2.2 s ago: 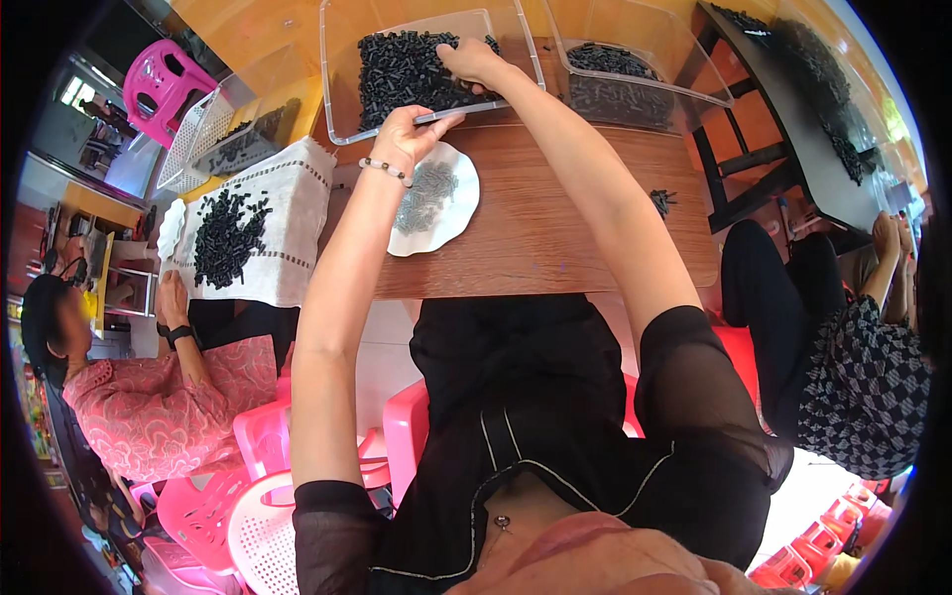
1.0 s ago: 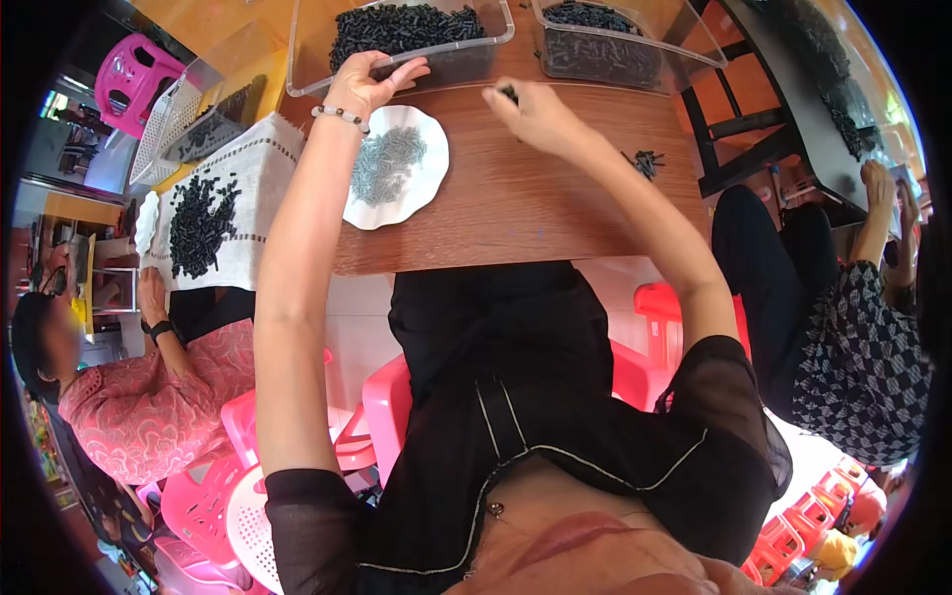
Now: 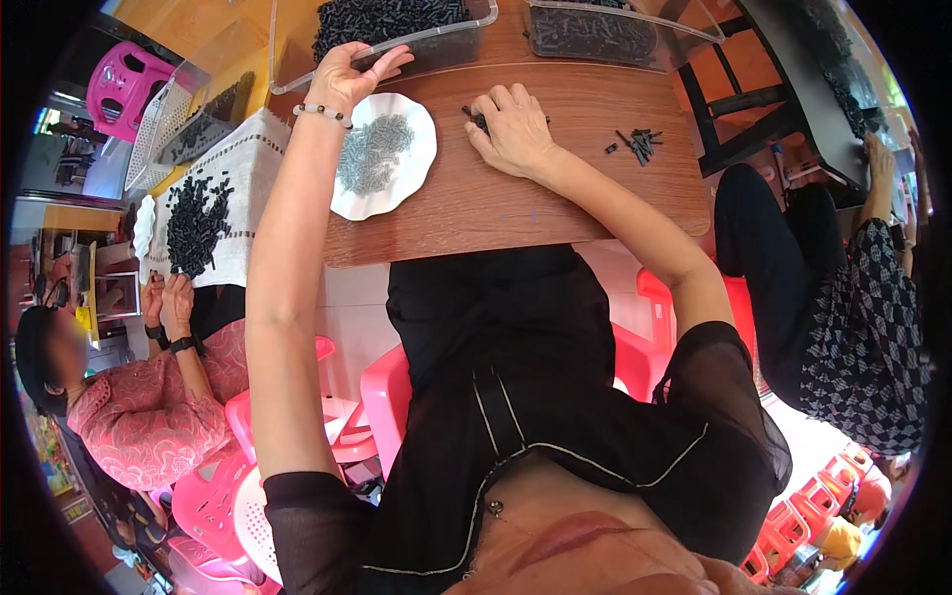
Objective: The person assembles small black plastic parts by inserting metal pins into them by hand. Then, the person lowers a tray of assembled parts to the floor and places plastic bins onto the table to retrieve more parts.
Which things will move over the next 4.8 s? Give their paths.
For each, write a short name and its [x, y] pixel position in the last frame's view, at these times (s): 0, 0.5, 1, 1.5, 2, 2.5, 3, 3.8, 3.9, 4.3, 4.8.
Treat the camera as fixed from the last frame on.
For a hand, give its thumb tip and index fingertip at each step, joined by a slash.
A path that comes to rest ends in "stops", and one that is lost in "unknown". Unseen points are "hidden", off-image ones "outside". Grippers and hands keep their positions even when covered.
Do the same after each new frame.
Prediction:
clear plastic bin of black parts: [387, 30] [388, 30] [388, 33] [389, 34] [389, 40] [385, 40] [353, 46] [338, 54] [393, 13] [359, 40] [371, 34]
handful of black plastic parts: hidden hidden hidden hidden hidden hidden hidden hidden hidden [391, 33] [421, 6]
left hand: [369, 47]/[388, 58] [371, 45]/[392, 56] [369, 48]/[391, 59] [369, 46]/[388, 56] [370, 52]/[388, 57] [367, 47]/[386, 57] [346, 68]/[364, 70] [339, 66]/[351, 68] [391, 28]/[405, 33] [358, 56]/[368, 57] [362, 43]/[377, 50]
right hand: [472, 128]/[481, 109] [471, 132]/[481, 108] [474, 143]/[475, 108] [512, 106]/[496, 92] [531, 81]/[522, 78] [521, 108]/[520, 101] [366, 15]/[386, 11] [332, 83]/[351, 52] [385, 37]/[403, 33] [367, 25]/[391, 18] outside

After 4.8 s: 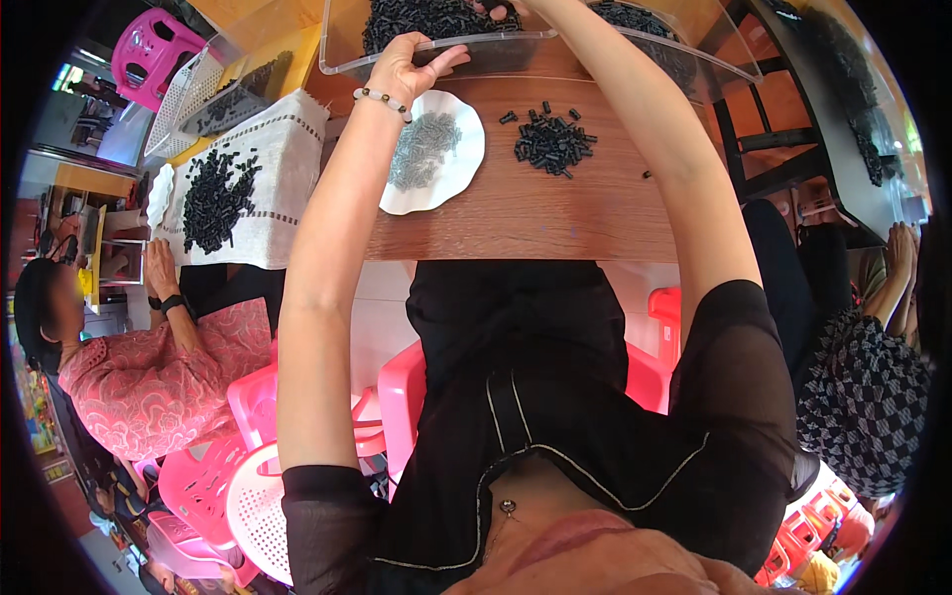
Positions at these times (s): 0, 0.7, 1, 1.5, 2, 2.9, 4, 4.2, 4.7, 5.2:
clear plastic bin of black parts: [437, 30] [448, 40] [448, 46] [445, 52] [449, 52] [453, 52] [463, 42] [468, 41] [469, 41] [458, 37]
handful of black plastic parts: [498, 10] [526, 103] [521, 111] [520, 124] [527, 131] [536, 139] [550, 129] stops
left hand: [428, 37]/[440, 46] [433, 41]/[441, 53] [426, 39]/[438, 50] [424, 38]/[435, 46] [436, 34]/[427, 51] [439, 33]/[438, 45] [426, 10]/[454, 13] outside/[437, 8] [444, 0]/[439, 12] [438, 31]/[450, 34]
right hand: outside [514, 103]/[521, 100] [513, 116]/[519, 103] [511, 129]/[519, 112] [513, 137]/[518, 113] [523, 144]/[512, 111] [577, 95]/[571, 87] [581, 101]/[570, 95] [594, 90]/[585, 92] [478, 0]/outside

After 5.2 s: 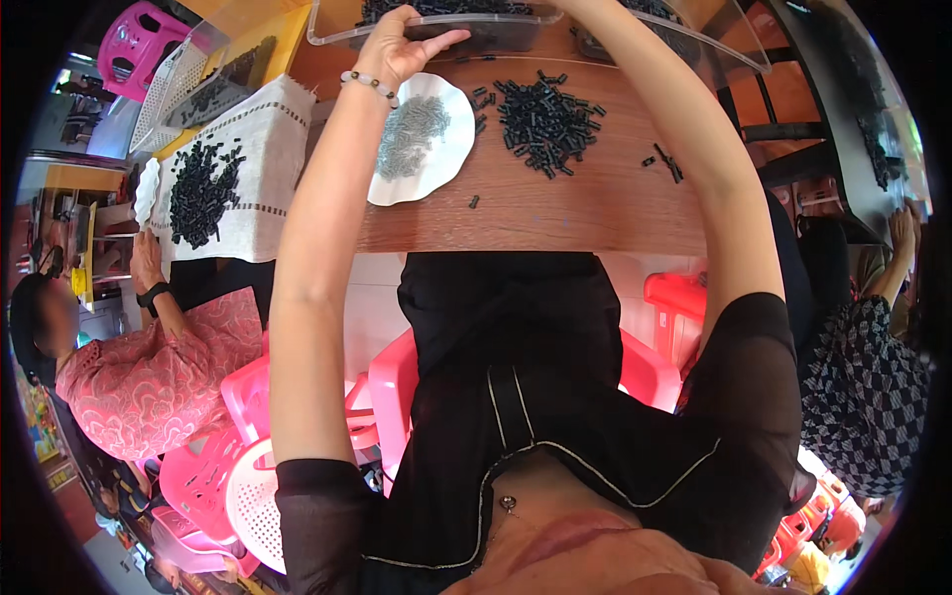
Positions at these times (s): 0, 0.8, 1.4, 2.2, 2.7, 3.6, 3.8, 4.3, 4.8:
handful of black plastic parts: hidden hidden [546, 36] [560, 96] [554, 106] hidden hidden hidden hidden
left hand: [416, 16]/[430, 18] [414, 14]/[429, 22] outside outside outside/[424, 2] [489, 225]/[488, 215] [492, 237]/[481, 218] [486, 221]/[484, 217] [485, 222]/[481, 214]
right hand: outside outside [525, 31]/[531, 34] [550, 91]/[554, 83] [570, 81]/[550, 71] [582, 88]/[563, 61] [579, 87]/[563, 66] [528, 72]/[520, 60] [439, 66]/[435, 56]

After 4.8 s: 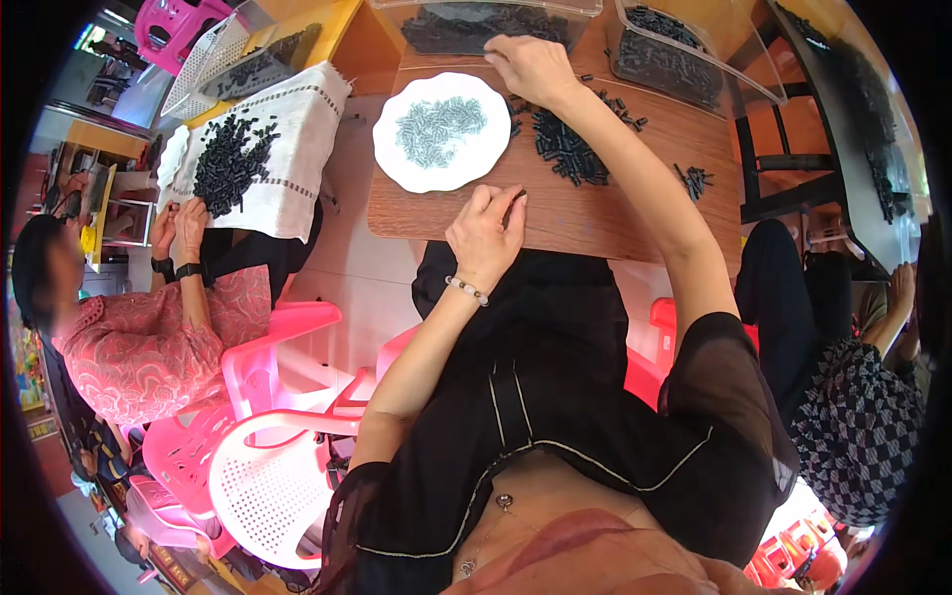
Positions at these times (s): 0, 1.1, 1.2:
right hand: [496, 58]/[492, 48] [543, 64]/[538, 60] [541, 65]/[537, 61]

